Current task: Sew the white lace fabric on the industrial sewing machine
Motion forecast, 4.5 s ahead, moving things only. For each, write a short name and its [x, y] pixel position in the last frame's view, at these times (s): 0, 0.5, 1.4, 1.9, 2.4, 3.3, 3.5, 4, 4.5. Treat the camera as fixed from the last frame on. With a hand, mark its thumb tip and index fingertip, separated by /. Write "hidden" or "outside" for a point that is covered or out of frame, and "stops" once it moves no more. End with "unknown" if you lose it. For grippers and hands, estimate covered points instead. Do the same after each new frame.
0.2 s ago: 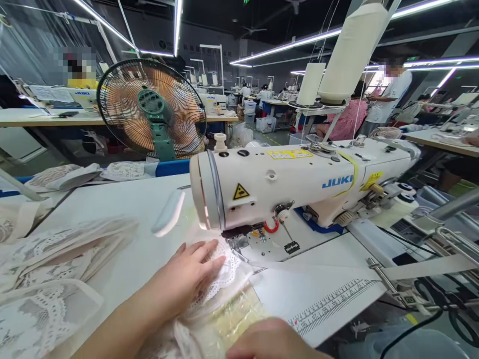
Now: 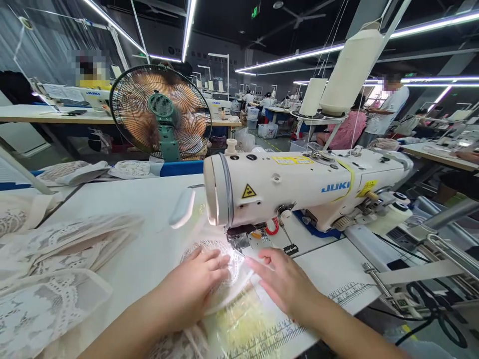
white lace garment piece: [213, 289] [213, 260] [196, 288] [197, 291] [204, 305] [215, 293] [218, 288] [219, 283] [217, 277]
left hand: [204, 287]/[229, 278] [210, 294]/[225, 293] [218, 266]/[233, 266] [216, 249]/[228, 249] unknown
right hand: [265, 280]/[246, 265] [255, 285]/[256, 293] [243, 283]/[233, 263] [247, 288]/[233, 257] [248, 284]/[241, 277] [244, 296]/[243, 299] [242, 286]/[240, 288] [242, 280]/[241, 282] [244, 276]/[243, 280]

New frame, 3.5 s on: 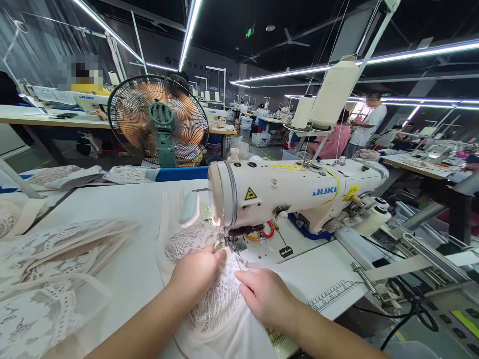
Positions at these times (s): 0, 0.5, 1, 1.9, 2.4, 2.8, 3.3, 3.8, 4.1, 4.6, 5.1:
white lace garment piece: [217, 291] [218, 286] [216, 281] [213, 265] [209, 255] [215, 251] [210, 246] [207, 241] [205, 237] [202, 233] [201, 228]
left hand: [206, 266]/[219, 259] [207, 263]/[219, 254] [206, 254]/[216, 253] [204, 282]/[201, 237] [199, 261]/[195, 230] [204, 254]/[201, 233] [223, 306]/[232, 272] [220, 294]/[232, 275] [226, 308]/[236, 286] [222, 293]/[232, 275] [219, 271]/[226, 261]
right hand: [242, 288]/[239, 291] [241, 282]/[240, 285] [243, 278]/[242, 283] [251, 289]/[235, 272] [247, 290]/[231, 256] [244, 290]/[244, 284] [271, 333]/[256, 324] [265, 315]/[252, 309] [256, 303]/[249, 299] [253, 290]/[238, 277] [247, 292]/[231, 256]

